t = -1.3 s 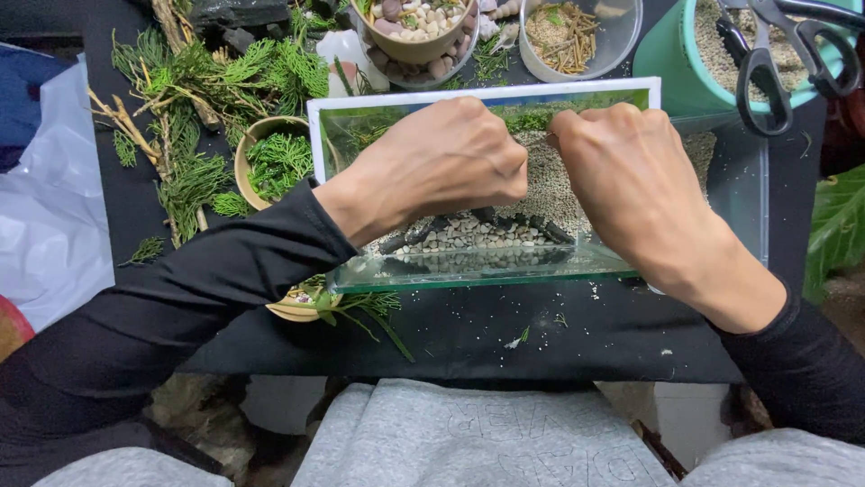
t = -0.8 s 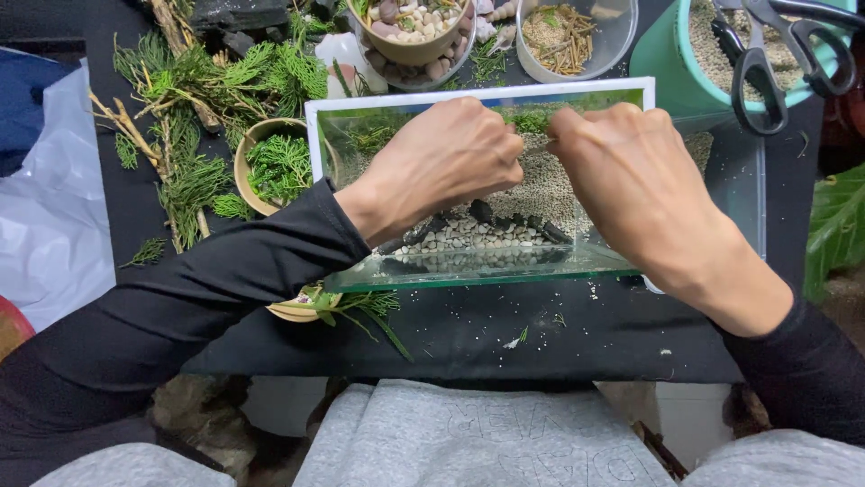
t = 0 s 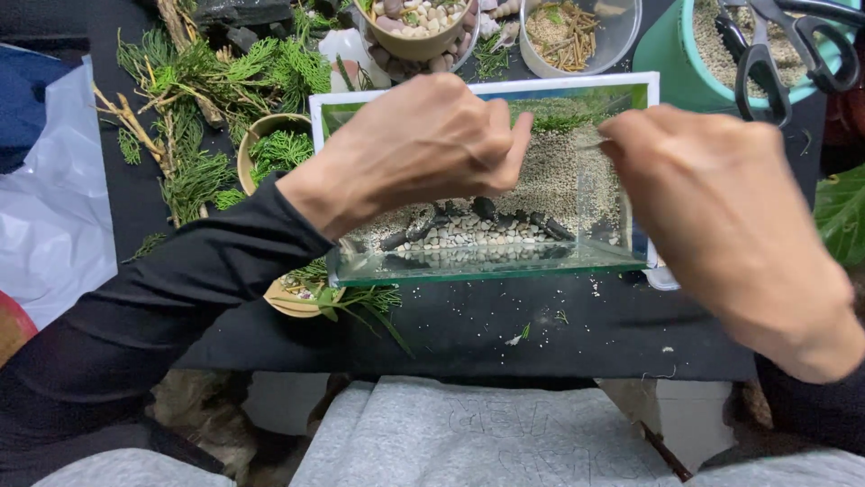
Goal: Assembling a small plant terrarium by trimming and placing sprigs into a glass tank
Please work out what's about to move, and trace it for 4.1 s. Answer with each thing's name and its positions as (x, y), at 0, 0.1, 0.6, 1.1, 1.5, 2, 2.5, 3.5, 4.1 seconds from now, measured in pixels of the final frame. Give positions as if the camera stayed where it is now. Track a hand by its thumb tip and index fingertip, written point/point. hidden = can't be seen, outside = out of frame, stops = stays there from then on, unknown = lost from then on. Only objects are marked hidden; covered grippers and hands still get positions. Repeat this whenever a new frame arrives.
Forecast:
metal tweezers: (596, 145) (613, 136) (588, 133) (692, 140) (641, 139) (546, 191) (524, 183) (528, 180) (531, 186)
left hand: (484, 111)/(513, 118) (500, 101)/(476, 138) (517, 126)/(517, 115) (461, 68)/(471, 68) (324, 25)/(332, 18) (169, 130)/(153, 104) (204, 187)/(206, 152) (219, 70)/(210, 66) (164, 29)/(175, 23)
right hand: (631, 147)/(631, 161) (627, 134)/(634, 138) (599, 136)/(620, 147) (686, 136)/(687, 125) (679, 145)/(659, 126) (540, 196)/(534, 175) (520, 189)/(518, 173) (528, 193)/(529, 175) (530, 191)/(528, 176)

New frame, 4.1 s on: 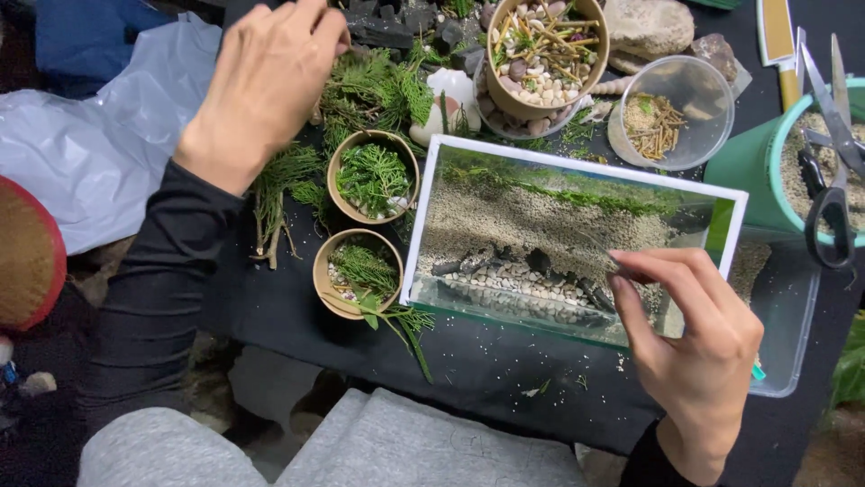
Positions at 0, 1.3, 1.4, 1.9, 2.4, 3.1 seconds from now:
metal tweezers: (619, 268) (610, 239) stops
left hand: (318, 39)/(329, 36) (311, 29)/(344, 37) (253, 67)/(285, 60) (338, 99)/(322, 70) (334, 64)/(328, 57) (302, 104)/(288, 94)
right hand: (616, 271)/(620, 258) (619, 248)/(610, 227) (616, 246)/(607, 225) stops

